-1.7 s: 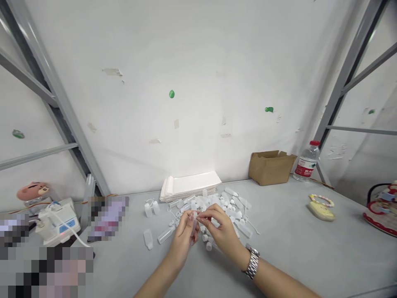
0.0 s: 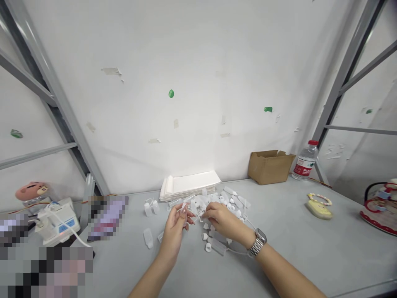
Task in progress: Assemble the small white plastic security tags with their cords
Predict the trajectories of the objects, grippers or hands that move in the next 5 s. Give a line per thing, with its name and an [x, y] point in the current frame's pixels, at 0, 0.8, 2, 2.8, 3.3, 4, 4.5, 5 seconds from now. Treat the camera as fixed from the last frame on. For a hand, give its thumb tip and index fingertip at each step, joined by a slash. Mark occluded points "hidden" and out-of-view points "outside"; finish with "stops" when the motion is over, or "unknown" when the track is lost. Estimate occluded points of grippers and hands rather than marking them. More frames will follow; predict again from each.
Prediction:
small translucent plastic bottle: [184, 211] [181, 210] [192, 215] [199, 223] [196, 221] [195, 221] [196, 221] [198, 219]
small white plastic cap: hidden hidden [211, 204] [203, 214] stops
left hand: [188, 206]/[189, 205] [185, 205]/[187, 206] [197, 212]/[197, 213] [204, 218]/[202, 214] [204, 222]/[197, 212] [200, 224]/[200, 208] [197, 223]/[202, 218] [197, 223]/[201, 213]
right hand: [210, 218]/[201, 220] [214, 222]/[203, 221] [212, 205]/[208, 205] [204, 215]/[201, 214] [204, 216]/[199, 212] [206, 215]/[202, 215] [206, 215]/[204, 217] [205, 210]/[207, 221]

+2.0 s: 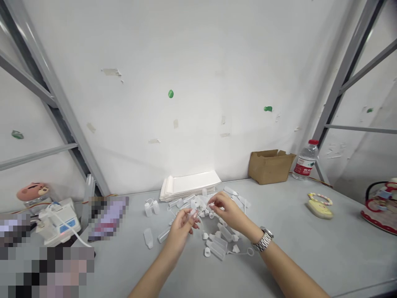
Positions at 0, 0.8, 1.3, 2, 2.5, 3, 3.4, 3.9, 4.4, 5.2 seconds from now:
small translucent plastic bottle: [192, 215] [199, 223] [196, 221] [195, 221] [196, 221] [198, 219] [198, 220] [198, 221] [190, 213] [196, 217]
small white plastic cap: [211, 204] [203, 214] [202, 216] [201, 216] [203, 216] [203, 214] [204, 212] [203, 216] [195, 207] [202, 212]
left hand: [197, 212]/[197, 213] [203, 218]/[202, 214] [204, 222]/[197, 212] [200, 224]/[200, 208] [197, 223]/[202, 218] [197, 223]/[201, 213] [201, 216]/[205, 226] [204, 219]/[204, 224] [191, 215]/[193, 204] [202, 218]/[201, 214]
right hand: [212, 205]/[208, 205] [204, 215]/[201, 214] [204, 216]/[199, 212] [206, 215]/[202, 215] [206, 215]/[204, 217] [205, 210]/[207, 221] [208, 206]/[203, 209] [204, 213]/[203, 216] [210, 208]/[204, 196] [209, 204]/[207, 207]

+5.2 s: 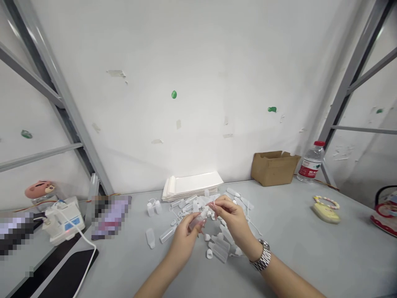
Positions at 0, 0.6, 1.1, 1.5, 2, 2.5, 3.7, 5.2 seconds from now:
small translucent plastic bottle: [198, 219] [195, 215] [193, 216] [193, 216] [192, 215] [189, 216] [196, 217] [199, 219]
small white plastic cap: [204, 213] [200, 211] [199, 210] [198, 210] [198, 209] [194, 209] [200, 211] [204, 214]
left hand: [204, 219]/[204, 215] [202, 216]/[202, 213] [200, 215]/[199, 210] [199, 214]/[198, 211] [199, 215]/[197, 210] [195, 214]/[193, 208] [195, 222]/[199, 207] [198, 224]/[204, 209]
right hand: [212, 205]/[209, 208] [212, 205]/[210, 211] [211, 207]/[209, 212] [208, 214]/[210, 216] [209, 211]/[210, 213] [208, 213]/[207, 215] [213, 204]/[210, 209] [211, 211]/[208, 215]

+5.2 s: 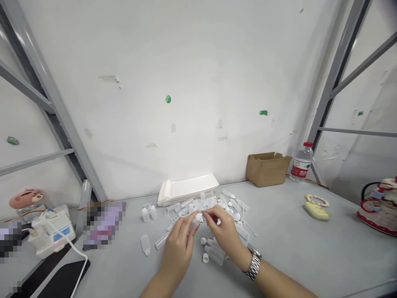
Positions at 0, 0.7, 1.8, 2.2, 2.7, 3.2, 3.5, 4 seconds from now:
right hand: [206, 213]/[204, 218] [207, 214]/[203, 215] [208, 213]/[201, 214] [210, 207]/[203, 203] [208, 212]/[199, 205] [208, 213]/[198, 208] stops

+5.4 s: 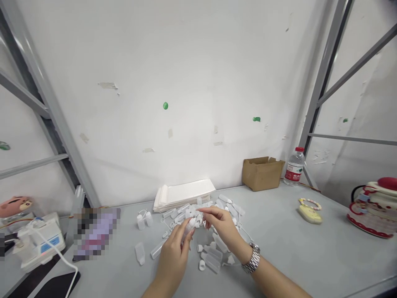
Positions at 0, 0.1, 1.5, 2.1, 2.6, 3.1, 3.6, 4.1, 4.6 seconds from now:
small translucent plastic bottle: [189, 227] [189, 227] [113, 213] [128, 223] [130, 224] [129, 223] [131, 219] hidden hidden
small white plastic cap: [193, 222] [193, 222] [114, 208] [130, 220] [132, 220] [132, 220] [133, 215] hidden hidden
left hand: [189, 232]/[193, 219] [190, 232]/[193, 219] [121, 210]/[117, 206] [136, 223]/[132, 223] [135, 226]/[133, 222] [135, 221]/[128, 217] [136, 219]/[134, 218] [139, 220]/[133, 228] [127, 228]/[140, 211]
right hand: [203, 213]/[196, 212] [203, 211]/[198, 212] [202, 213]/[199, 210] [199, 219]/[198, 208] [198, 223]/[196, 211] [197, 227]/[193, 217] [195, 231]/[190, 223] stops

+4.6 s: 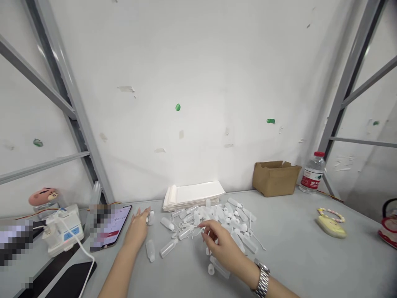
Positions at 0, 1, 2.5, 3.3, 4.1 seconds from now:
small translucent plastic bottle: hidden [136, 209] [144, 215] [135, 210] [146, 214]
small white plastic cap: hidden [139, 203] [146, 210] [136, 205] [147, 210]
small translucent bottle with white cap: [151, 218] hidden [157, 210] [157, 210] [154, 212]
small translucent bottle with white cap: [167, 223] hidden hidden [159, 210] hidden
left hand: [139, 224]/[151, 208] [137, 209]/[136, 202] [148, 210]/[147, 209] [142, 206]/[145, 203] [150, 215]/[150, 205]
right hand: [206, 234]/[199, 228] [151, 219]/[153, 218] [162, 227]/[167, 220] [160, 217]/[161, 211] [152, 211]/[153, 207]

